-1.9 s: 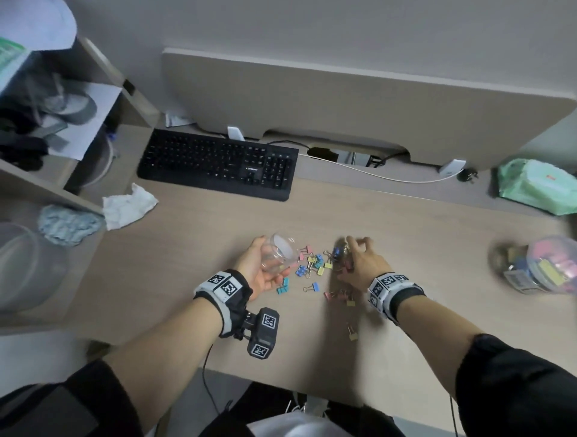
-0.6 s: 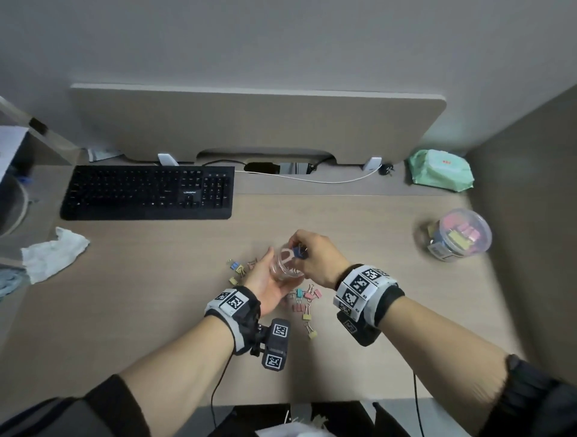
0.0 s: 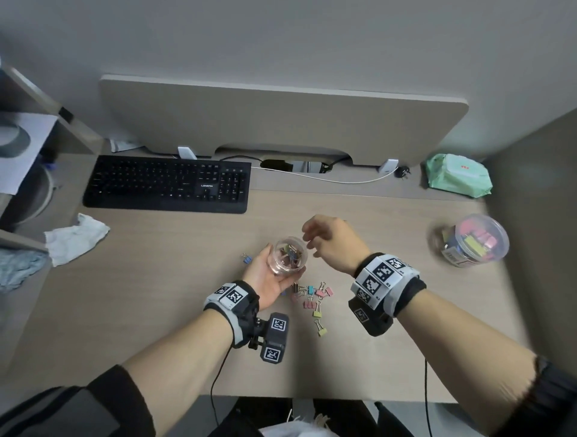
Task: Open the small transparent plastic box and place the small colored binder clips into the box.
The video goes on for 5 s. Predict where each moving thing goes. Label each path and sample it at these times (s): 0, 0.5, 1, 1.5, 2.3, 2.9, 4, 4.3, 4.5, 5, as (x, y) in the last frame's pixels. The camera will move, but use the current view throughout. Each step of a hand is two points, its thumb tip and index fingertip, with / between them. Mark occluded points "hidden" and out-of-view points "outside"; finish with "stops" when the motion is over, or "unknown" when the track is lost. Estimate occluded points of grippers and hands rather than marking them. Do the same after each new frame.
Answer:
small transparent plastic box: (288, 256) (241, 274) (248, 275) (237, 279) (233, 285) (267, 281) (205, 290) (204, 288) (205, 286) (217, 284)
bunch of colored binder clips: (288, 256) (243, 273) (250, 274) (240, 278) (235, 283) hidden hidden hidden hidden hidden
bunch of pink and yellow binder clips: (313, 298) (313, 298) (313, 298) (300, 291) (289, 286) (273, 271) (210, 288) (208, 285) (209, 284) (221, 282)
bunch of mixed colored binder clips: (273, 271) (273, 271) (273, 271) (273, 271) (273, 271) hidden (263, 271) (254, 273) (252, 279) (265, 284)
left hand: (272, 244)/(294, 249) (226, 264)/(248, 268) (235, 263)/(254, 271) (225, 265)/(244, 273) (221, 270)/(239, 279) (257, 266)/(275, 271) (190, 280)/(211, 282) (188, 277)/(208, 279) (188, 276)/(209, 278) (201, 273)/(222, 278)
right hand: (319, 242)/(303, 234) (307, 303)/(316, 280) (326, 330)/(326, 336) (290, 309)/(312, 279) (298, 295)/(292, 282) (278, 275)/(275, 266) (265, 291)/(271, 253) (252, 290)/(242, 256) (253, 287)/(242, 265) (270, 300)/(258, 265)

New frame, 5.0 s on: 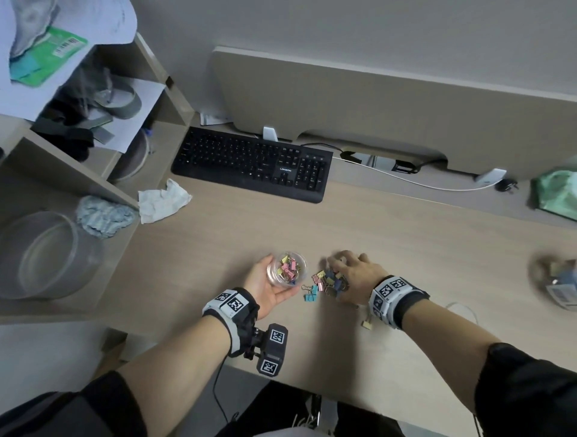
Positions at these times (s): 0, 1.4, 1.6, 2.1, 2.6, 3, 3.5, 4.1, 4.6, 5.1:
small transparent plastic box: (287, 270) (335, 271) (338, 267) (333, 260) (321, 273) (302, 278) (295, 280) (300, 282) (322, 280) (328, 270)
bunch of mixed colored binder clips: (331, 280) (348, 263) (346, 265) (335, 260) (323, 272) (303, 278) (296, 279) (301, 281) (325, 279) hidden
few colored binder clips: hidden (396, 314) (396, 314) (396, 314) (368, 300) (343, 288) (330, 281) (362, 284) (391, 258) (357, 265)
left hand: (275, 256)/(291, 265) (327, 252)/(342, 263) (328, 250)/(344, 258) (320, 249)/(337, 255) (311, 260)/(328, 268) (290, 265)/(307, 273) (285, 265)/(301, 274) (290, 268)/(306, 276) (314, 267)/(329, 275) (321, 257)/(339, 264)
right hand: (338, 298)/(329, 260) (350, 265)/(345, 254) (350, 259)/(342, 244) (385, 260)/(379, 259) (365, 326)/(365, 289) (352, 300)/(336, 275) (336, 291)/(323, 269) (361, 292)/(356, 283) (359, 272)/(358, 264) (349, 259)/(335, 250)

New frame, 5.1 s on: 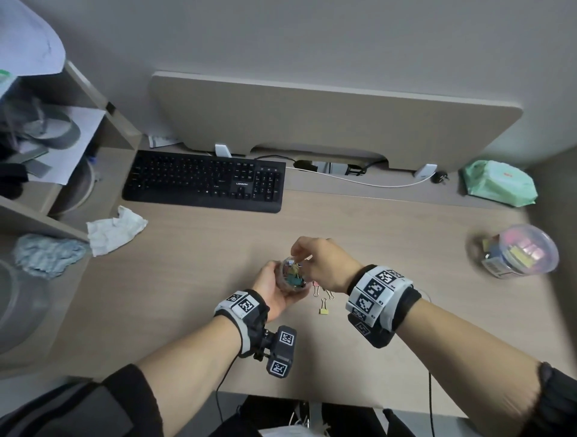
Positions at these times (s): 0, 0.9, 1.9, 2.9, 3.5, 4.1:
small transparent plastic box: (292, 276) (241, 290) (254, 291) (265, 290) (281, 279) (229, 283)
few colored binder clips: (294, 268) (223, 287) hidden hidden hidden hidden
few pink and yellow binder clips: (325, 303) (302, 283) (305, 283) (319, 284) (283, 273) (226, 281)
left hand: (283, 264)/(301, 269) (225, 281)/(245, 284) (239, 282)/(258, 287) (253, 280)/(269, 285) (271, 269)/(289, 272) (213, 276)/(233, 278)
right hand: (307, 262)/(293, 256) (311, 284)/(308, 276) (312, 288)/(312, 277) (324, 291)/(320, 287) (288, 262)/(282, 256) (282, 300)/(285, 262)

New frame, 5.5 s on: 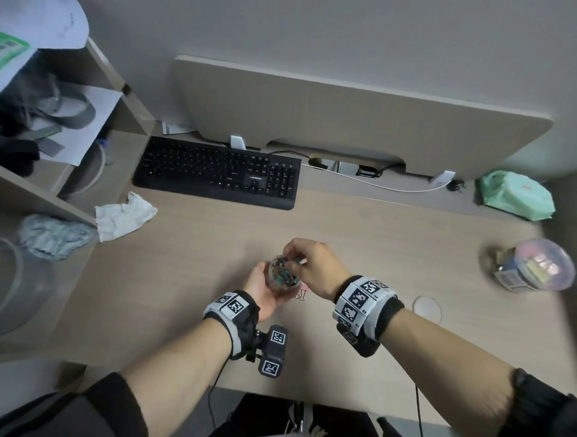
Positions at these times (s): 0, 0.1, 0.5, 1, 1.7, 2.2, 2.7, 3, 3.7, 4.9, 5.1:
small transparent plastic box: (283, 274) (285, 272) (286, 263) (275, 272) (268, 279) (235, 278) (215, 294) (216, 296) (248, 286) (245, 294) (248, 293)
few blue binder clips: (288, 267) (289, 264) (288, 258) (277, 268) (269, 277) (238, 276) hidden hidden hidden hidden hidden
few yellow and pink binder clips: hidden hidden hidden hidden hidden (282, 285) (260, 285) (260, 284) (298, 289) stops
left hand: (274, 266)/(290, 267) (277, 264)/(293, 265) (276, 258)/(296, 257) (267, 263)/(286, 262) (260, 266)/(280, 269) (217, 271)/(239, 274) (194, 287)/(220, 288) (196, 289)/(218, 290) (232, 277)/(252, 281) (229, 283)/(247, 288) (232, 283)/(250, 288)
right hand: (290, 265)/(286, 260) (295, 261)/(290, 258) (298, 260)/(296, 260) (283, 271)/(281, 262) (273, 276)/(267, 270) (302, 287)/(295, 266) (269, 291)/(261, 275) (276, 286)/(270, 280) (309, 285)/(310, 280) (302, 293)/(292, 286) (307, 295)/(299, 281)

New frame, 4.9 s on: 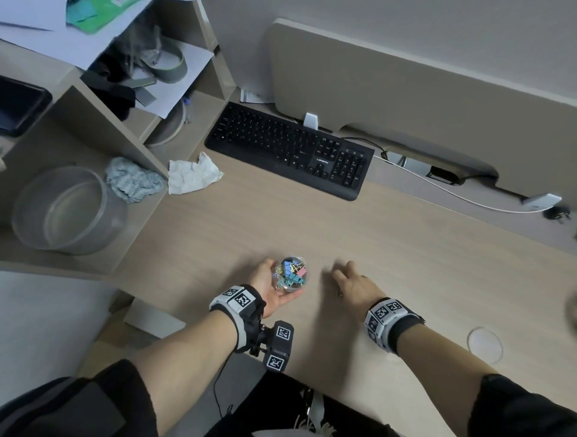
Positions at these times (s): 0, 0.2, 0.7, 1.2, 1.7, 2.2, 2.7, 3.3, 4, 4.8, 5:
small transparent plastic box: (289, 275) (292, 275) (294, 272) (297, 273) (300, 274) (306, 273) (301, 259) (264, 255) (254, 255) (325, 256) (341, 255)
few yellow and pink binder clips: (340, 285) (344, 285) (346, 287) (351, 283) (352, 285) (325, 265) (303, 252) (266, 246) (255, 243) hidden hidden
pink binder clip: hidden hidden hidden hidden hidden hidden hidden (296, 268) (277, 243) (333, 255) hidden
left hand: (276, 260)/(292, 270) (279, 261)/(295, 270) (282, 257)/(298, 268) (284, 258)/(300, 270) (288, 258)/(304, 271) (296, 261)/(312, 267) (290, 248)/(310, 251) (243, 247)/(269, 251) (237, 248)/(260, 248) (327, 244)/(341, 247) (340, 247)/(356, 249)
right hand: (347, 289)/(338, 280) (352, 292)/(346, 276) (353, 289)/(346, 278) (361, 289)/(353, 274) (360, 289)/(354, 279) (325, 279)/(324, 262) (315, 261)/(301, 238) (311, 250)/(307, 238) (277, 249)/(281, 244) (337, 255)/(328, 249) (354, 259)/(347, 259)

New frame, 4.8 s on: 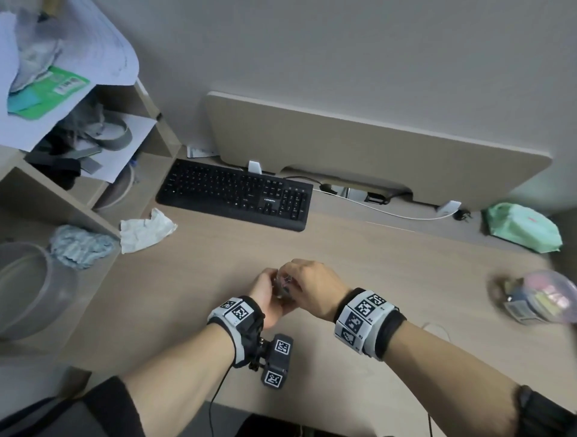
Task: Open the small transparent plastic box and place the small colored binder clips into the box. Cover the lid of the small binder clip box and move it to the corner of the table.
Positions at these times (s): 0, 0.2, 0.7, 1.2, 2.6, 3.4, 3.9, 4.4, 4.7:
small transparent plastic box: (283, 286) (296, 282) (316, 280) (317, 275) (393, 289) (373, 281) (353, 265) (367, 274) (425, 277)
round transparent lid: (436, 334) (436, 334) (436, 334) (436, 334) (436, 334) (427, 268) (369, 260) (376, 271) (437, 277)
left hand: (282, 275)/(296, 275) (294, 275)/(308, 274) (313, 272)/(329, 271) (314, 268)/(330, 268) (381, 280)/(399, 285) (363, 271)/(382, 275) (343, 255)/(368, 260) (363, 248)/(378, 277) (416, 254)/(436, 276)
right hand: (289, 282)/(282, 278) (305, 282)/(300, 283) (329, 287)/(323, 288) (333, 282)/(333, 283) (439, 316)/(444, 302) (415, 266)/(433, 258) (360, 275)/(377, 266) (377, 290)/(375, 248) (426, 284)/(437, 259)

